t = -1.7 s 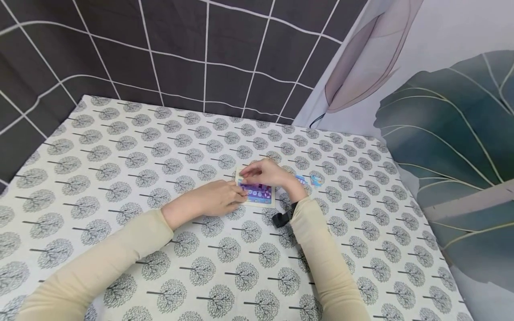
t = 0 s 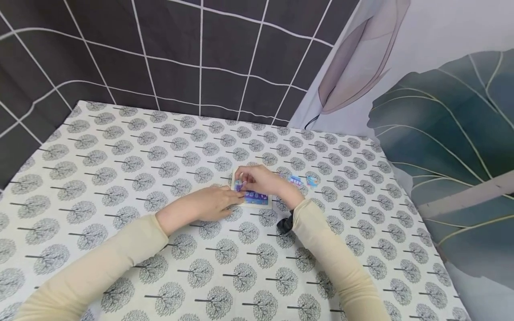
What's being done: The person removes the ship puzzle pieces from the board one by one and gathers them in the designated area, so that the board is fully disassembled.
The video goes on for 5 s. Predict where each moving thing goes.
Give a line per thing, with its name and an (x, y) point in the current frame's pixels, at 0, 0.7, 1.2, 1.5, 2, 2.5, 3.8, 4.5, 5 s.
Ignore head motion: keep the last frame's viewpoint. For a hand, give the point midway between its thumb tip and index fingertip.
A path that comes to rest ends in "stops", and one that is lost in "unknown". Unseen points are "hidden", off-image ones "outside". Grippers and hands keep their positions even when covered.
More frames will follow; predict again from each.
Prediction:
purple and blue puzzle piece: (239, 185) (248, 180) (261, 181) (270, 183) (279, 188) (281, 191) (281, 193) stops
right hand: (241, 184) (250, 178) (264, 179) (272, 182) (281, 189) (285, 194) (282, 193) (283, 192) (277, 185)

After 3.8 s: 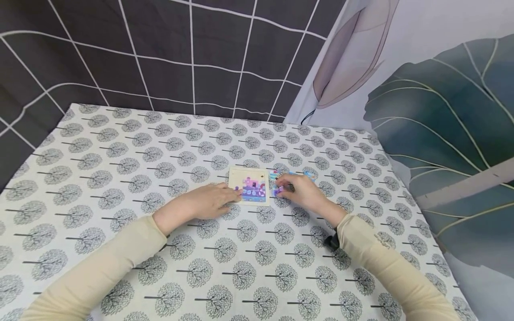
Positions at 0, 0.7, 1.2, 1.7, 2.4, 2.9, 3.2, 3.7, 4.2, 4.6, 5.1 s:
pink puzzle piece: (249, 183) (249, 183) (249, 183) (249, 183) (249, 183) (248, 181) (249, 179) (250, 179) (249, 180) (255, 175) (266, 176)
right hand: (279, 190) (280, 189) (273, 182) (260, 177) (247, 177) (247, 181) (249, 183) (249, 182) (249, 183) (255, 176) (264, 176)

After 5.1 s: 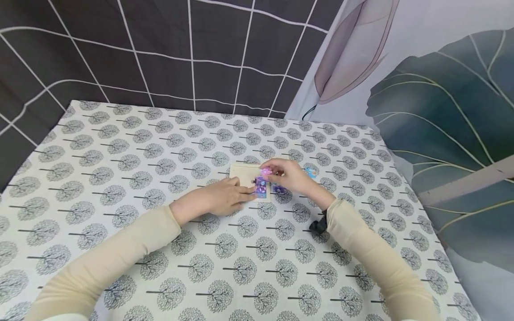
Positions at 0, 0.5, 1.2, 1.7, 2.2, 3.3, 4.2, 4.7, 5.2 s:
pink puzzle piece: (266, 173) (277, 176) (288, 177) (295, 179) (300, 184) (297, 186) (297, 187) stops
right hand: (265, 173) (276, 176) (288, 180) (296, 181) (301, 186) (297, 186) (299, 187) (300, 184) (294, 179)

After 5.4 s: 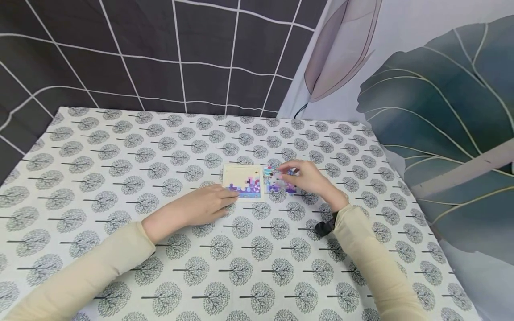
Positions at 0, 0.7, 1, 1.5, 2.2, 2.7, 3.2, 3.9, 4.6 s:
right hand: (282, 174) (265, 170) (256, 173) (251, 180) (252, 184) (253, 185) (252, 184) (253, 180) (262, 174)

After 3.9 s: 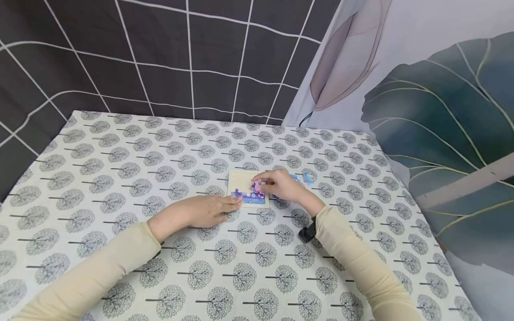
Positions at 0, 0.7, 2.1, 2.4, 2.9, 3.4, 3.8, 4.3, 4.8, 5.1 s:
purple and white puzzle piece: (258, 186) (265, 181) (294, 188) (301, 190) (308, 192) (316, 195) (314, 195) stops
right hand: (258, 185) (267, 180) (296, 189) (304, 190) (311, 193) (318, 195) (317, 196) (315, 193) stops

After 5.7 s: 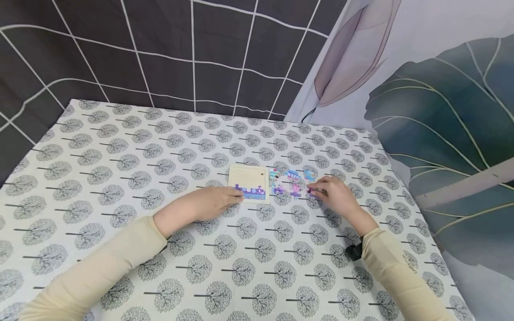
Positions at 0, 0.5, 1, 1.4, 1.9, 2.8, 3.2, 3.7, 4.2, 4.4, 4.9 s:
right hand: (314, 190) (314, 188) (307, 183) (297, 181) (281, 171) (249, 173) (239, 178) (237, 187) stops

